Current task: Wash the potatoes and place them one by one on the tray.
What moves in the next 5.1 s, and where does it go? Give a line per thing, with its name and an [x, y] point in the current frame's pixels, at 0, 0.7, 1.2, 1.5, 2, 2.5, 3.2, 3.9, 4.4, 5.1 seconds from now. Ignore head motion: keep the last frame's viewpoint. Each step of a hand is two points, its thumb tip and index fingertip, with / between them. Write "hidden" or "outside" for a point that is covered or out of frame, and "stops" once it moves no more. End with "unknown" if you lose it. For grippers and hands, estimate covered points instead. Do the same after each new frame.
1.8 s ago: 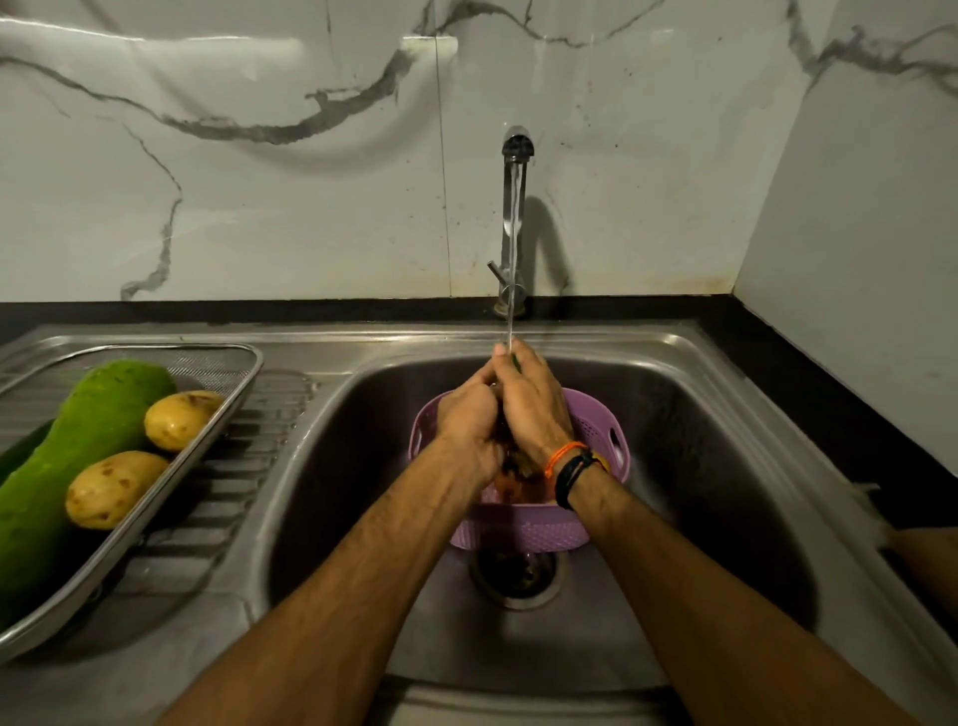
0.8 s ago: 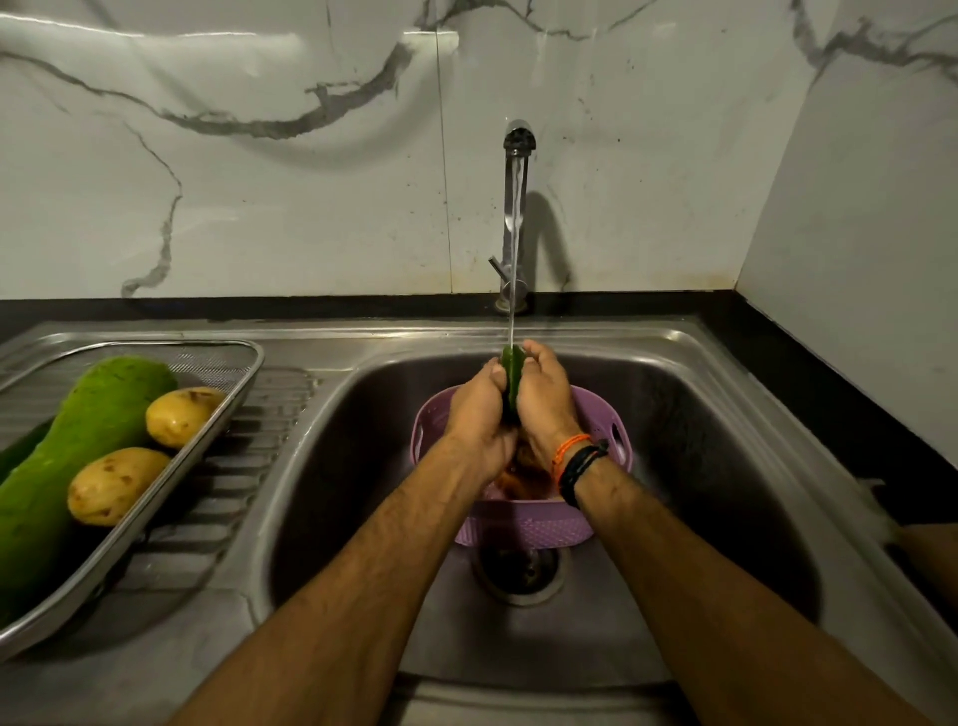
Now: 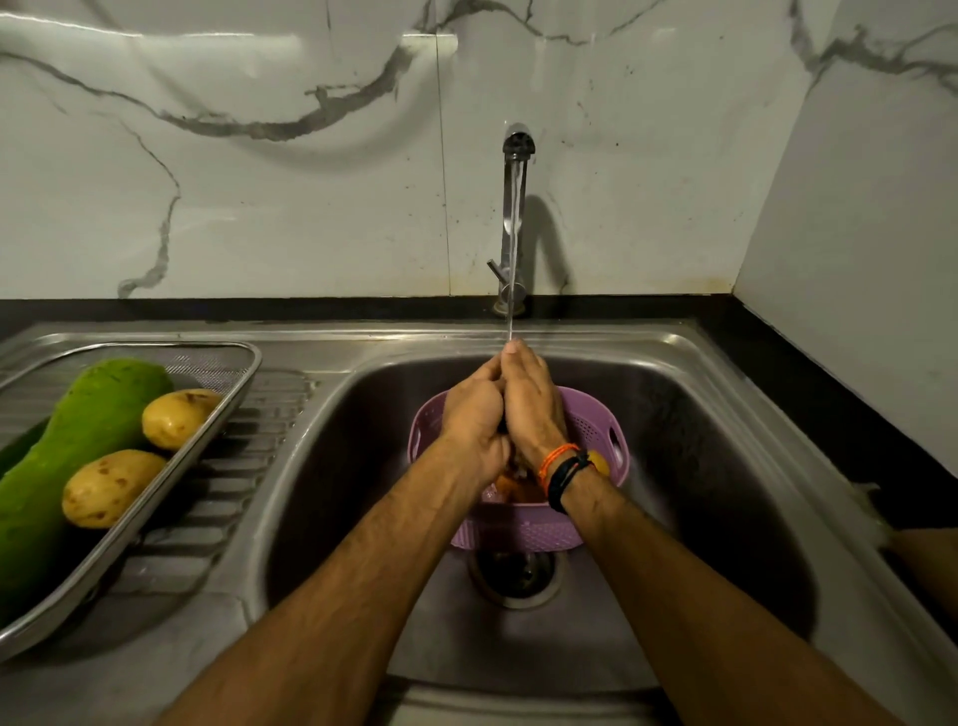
small green cucumber: hidden hidden hidden hidden [476, 384] [503, 376] [501, 378] [399, 416] [389, 381] [381, 422]
left hand: [505, 371]/[518, 360] [498, 371]/[514, 357] [509, 375]/[525, 364] [504, 375]/[520, 361] [465, 375]/[472, 372] [432, 375]/[465, 380] [519, 390]/[501, 376] [411, 437]/[400, 414] [409, 400]/[385, 365] [403, 449]/[379, 409]
right hand: [508, 345]/[511, 335] [496, 351]/[499, 339] [503, 340]/[509, 333] [501, 337]/[505, 331] [510, 369]/[510, 356] [533, 365]/[539, 357] [519, 368]/[523, 362] [434, 486]/[452, 482] [432, 514]/[466, 497] [424, 513]/[431, 476]

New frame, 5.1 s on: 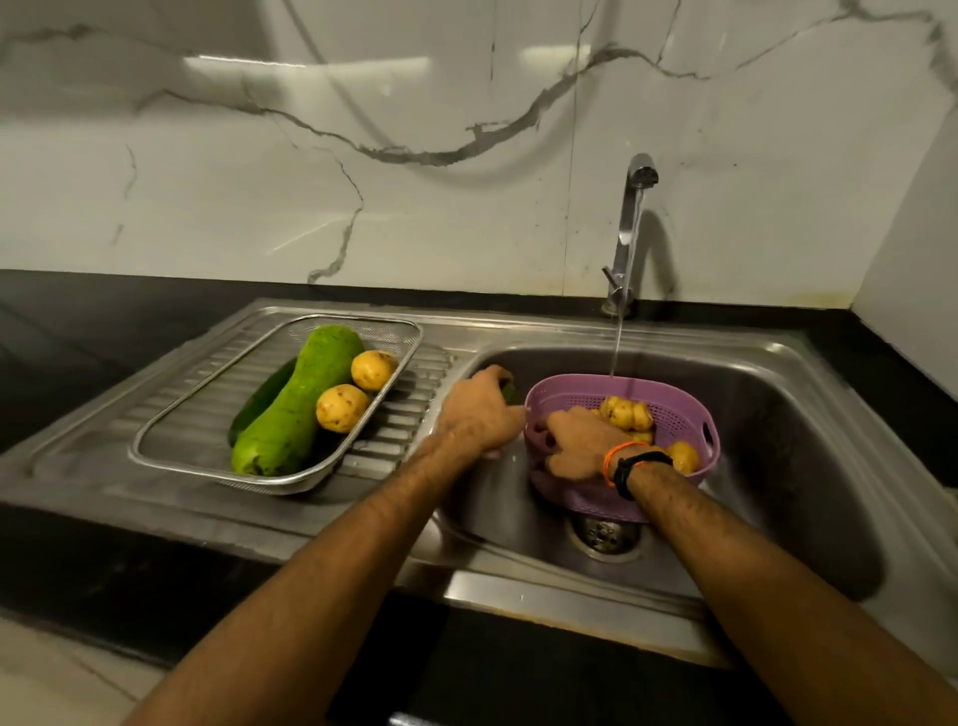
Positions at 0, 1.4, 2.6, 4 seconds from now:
small green cucumber: [506, 391] hidden [325, 433] [325, 433]
knobby yellow potato: [626, 415] hidden [633, 413] [599, 369]
left hand: [528, 409]/[509, 378] [431, 369]/[423, 341] [636, 434]/[618, 394] [599, 366]/[605, 365]
right hand: [537, 462]/[542, 438] [502, 385]/[502, 351] [638, 460]/[644, 438] [601, 396]/[606, 343]

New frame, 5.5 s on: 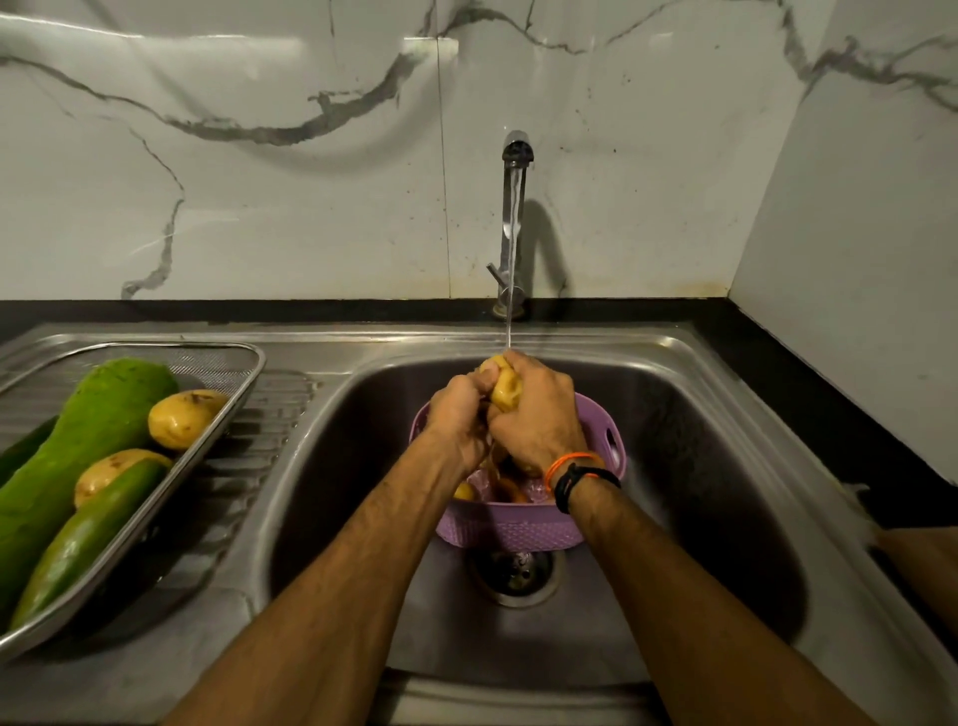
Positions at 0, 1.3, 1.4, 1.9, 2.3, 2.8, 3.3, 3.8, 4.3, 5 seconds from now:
left hand: [500, 376]/[509, 377] [498, 375]/[503, 357] [496, 375]/[506, 359] [502, 377]/[510, 359] [489, 368]/[503, 373] [493, 381]/[505, 368] [495, 378]/[502, 366] [501, 385]/[497, 367] [494, 375]/[501, 373] [497, 381]/[502, 361]
right hand: [494, 410]/[487, 373] [495, 404]/[504, 342] [501, 398]/[500, 356] [495, 411]/[495, 358] [491, 388]/[502, 359] [490, 401]/[492, 365] [488, 404]/[494, 362] [497, 403]/[499, 361] [489, 388]/[500, 367] [497, 400]/[495, 365]

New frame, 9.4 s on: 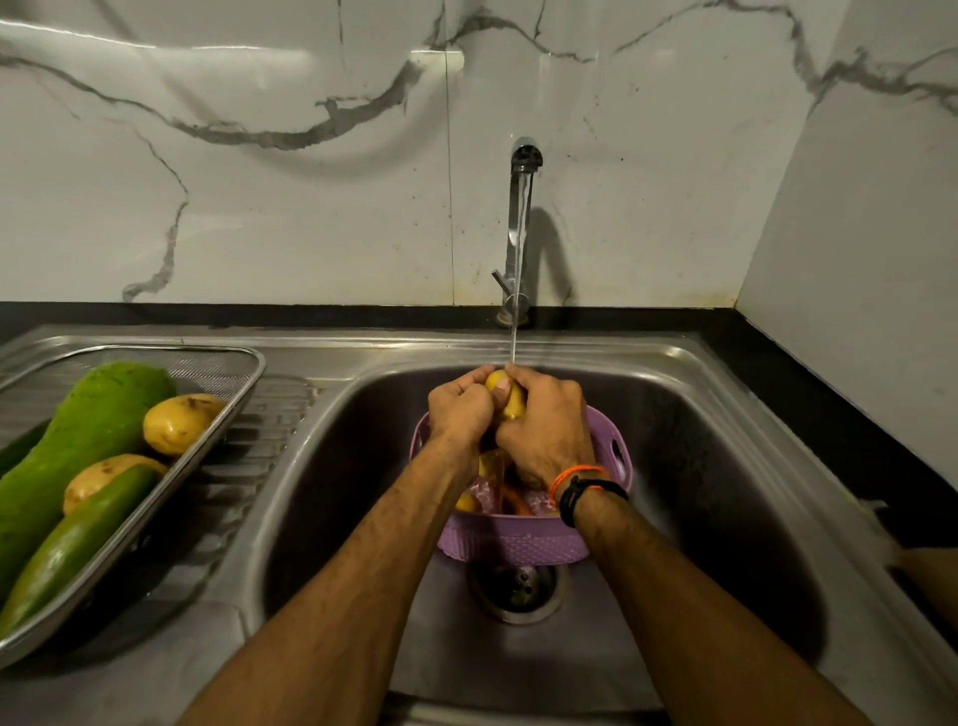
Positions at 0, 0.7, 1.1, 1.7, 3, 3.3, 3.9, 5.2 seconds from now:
knobby yellow potato: [507, 394] [504, 398] [509, 394] [515, 388] [507, 386] [494, 385] [487, 380] [503, 384]
left hand: [501, 395]/[504, 368] [510, 392]/[515, 369] [507, 388]/[513, 366] [513, 386]/[520, 375] [507, 391]/[510, 372] [510, 394]/[508, 381] [513, 389]/[488, 356] [501, 383]/[504, 376]
right hand: [499, 413]/[502, 371] [491, 429]/[492, 375] [493, 410]/[494, 371] [501, 407]/[509, 369] [510, 404]/[506, 354] [505, 412]/[496, 362] [504, 394]/[499, 374] [495, 407]/[503, 347]

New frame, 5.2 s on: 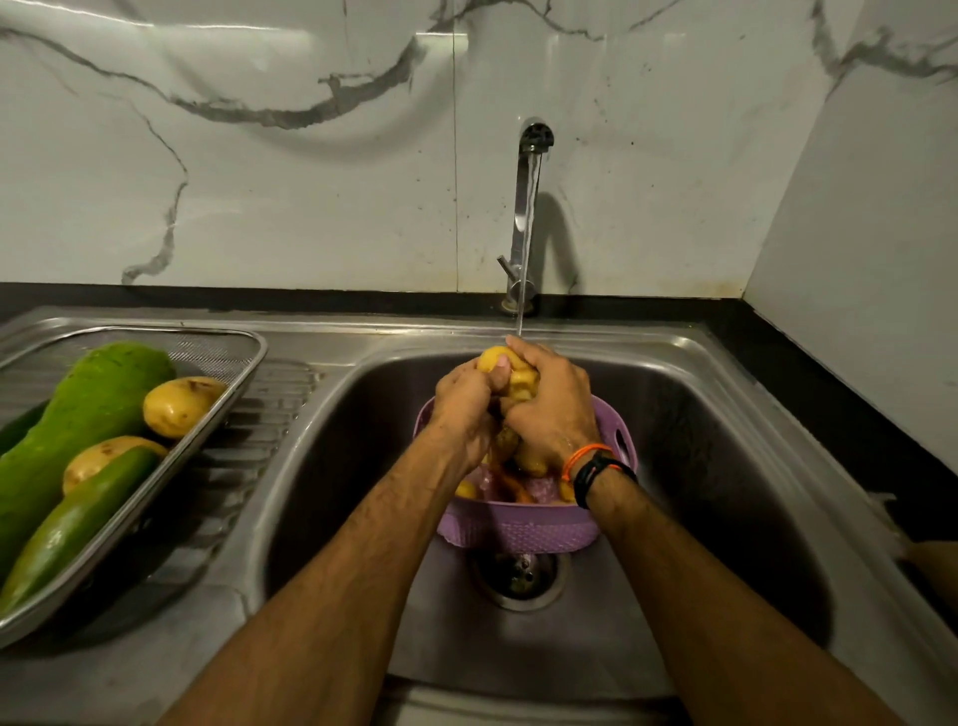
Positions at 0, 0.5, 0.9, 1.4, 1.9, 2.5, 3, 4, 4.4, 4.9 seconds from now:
left hand: [505, 371]/[508, 363] [493, 369]/[500, 371] [509, 373]/[513, 357] [502, 372]/[486, 348] [503, 350]/[504, 354] [504, 367]/[492, 350] [502, 367]/[504, 359] [522, 394]/[500, 356] [513, 386]/[508, 356] [514, 363]/[522, 363]
right hand: [499, 395]/[508, 333] [498, 383]/[516, 335] [508, 405]/[509, 336] [502, 390]/[510, 342] [498, 394]/[500, 333] [497, 397]/[504, 349] [499, 392]/[520, 347] [513, 402]/[519, 360] [506, 405]/[521, 348] [492, 410]/[513, 333]

